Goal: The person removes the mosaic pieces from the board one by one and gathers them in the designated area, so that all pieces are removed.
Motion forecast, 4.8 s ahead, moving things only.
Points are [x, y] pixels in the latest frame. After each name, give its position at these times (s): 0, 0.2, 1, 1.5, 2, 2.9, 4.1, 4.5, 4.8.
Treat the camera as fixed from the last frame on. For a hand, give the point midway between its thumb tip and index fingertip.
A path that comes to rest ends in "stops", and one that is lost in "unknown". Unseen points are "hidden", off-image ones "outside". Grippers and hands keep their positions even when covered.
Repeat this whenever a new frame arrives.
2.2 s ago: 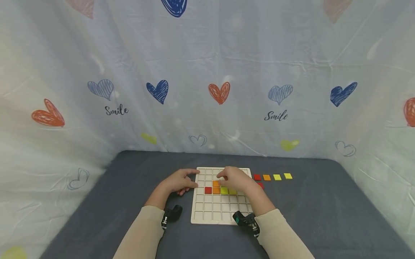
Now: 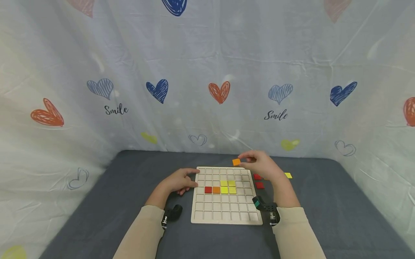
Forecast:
orange square tile: [236, 162] [246, 161] [271, 179] [269, 185] stops
yellow square tile: [224, 183] [224, 183] [224, 183] [224, 183] [224, 183] [224, 183] [224, 183] [224, 178] [230, 172]
right hand: [238, 162] [248, 161] [272, 180] [270, 185] [264, 170] [230, 175] [224, 183] [225, 179] [231, 172]

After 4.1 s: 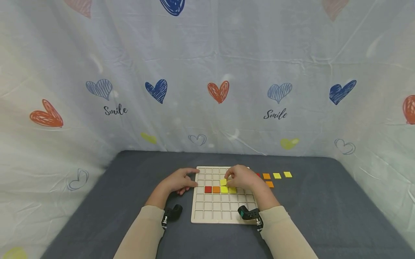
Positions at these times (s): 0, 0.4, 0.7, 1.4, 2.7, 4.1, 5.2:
yellow square tile: [224, 182] [224, 178] [230, 171] [251, 162] [281, 184] stops
right hand: [224, 183] [225, 178] [231, 172] [253, 162] [283, 185] [245, 167] [234, 182]

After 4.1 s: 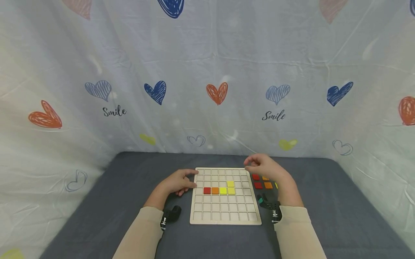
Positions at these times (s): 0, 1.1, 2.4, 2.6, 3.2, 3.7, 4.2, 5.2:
pale yellow square tile: [231, 184] [230, 184] [232, 177] [236, 172] [259, 163] [281, 169] [289, 183] [290, 184]
right hand: [244, 167] [232, 183] [233, 178] [237, 173] [262, 165] [283, 171] [292, 183] [265, 162]

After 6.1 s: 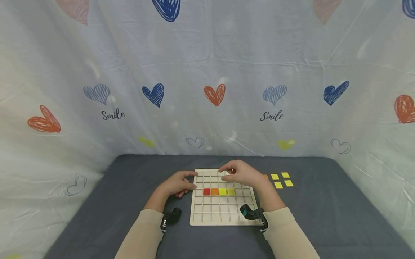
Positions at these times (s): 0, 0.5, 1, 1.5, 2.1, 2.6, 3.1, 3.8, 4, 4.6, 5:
red square tile: [207, 192] [206, 191] [207, 189] [225, 180] [251, 182] [259, 191] [260, 195] stops
right hand: [219, 176] [207, 193] [210, 191] [227, 183] [254, 185] [261, 194] [263, 195] [258, 181] [249, 180] [224, 186] [216, 192]

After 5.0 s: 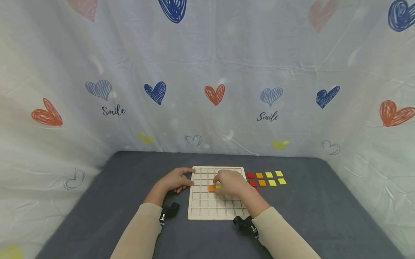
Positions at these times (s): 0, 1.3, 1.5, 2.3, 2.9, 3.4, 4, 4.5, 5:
orange square tile: [211, 188] [217, 179] [224, 178] [262, 183] [264, 190] stops
right hand: [214, 189] [218, 182] [224, 181] [264, 186] [266, 191] [261, 184] [235, 182] [221, 188] [220, 189]

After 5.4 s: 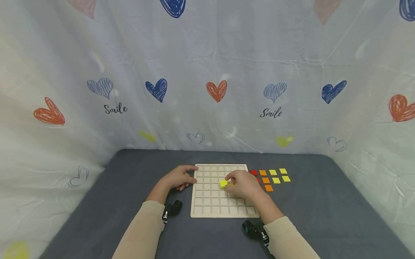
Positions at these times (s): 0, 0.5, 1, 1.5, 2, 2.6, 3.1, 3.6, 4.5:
yellow square tile: [224, 183] [234, 173] [254, 166] [275, 172] [279, 189] stops
right hand: [224, 184] [235, 175] [256, 167] [276, 174] [281, 188] [280, 181] [266, 170] [244, 175] [232, 186]

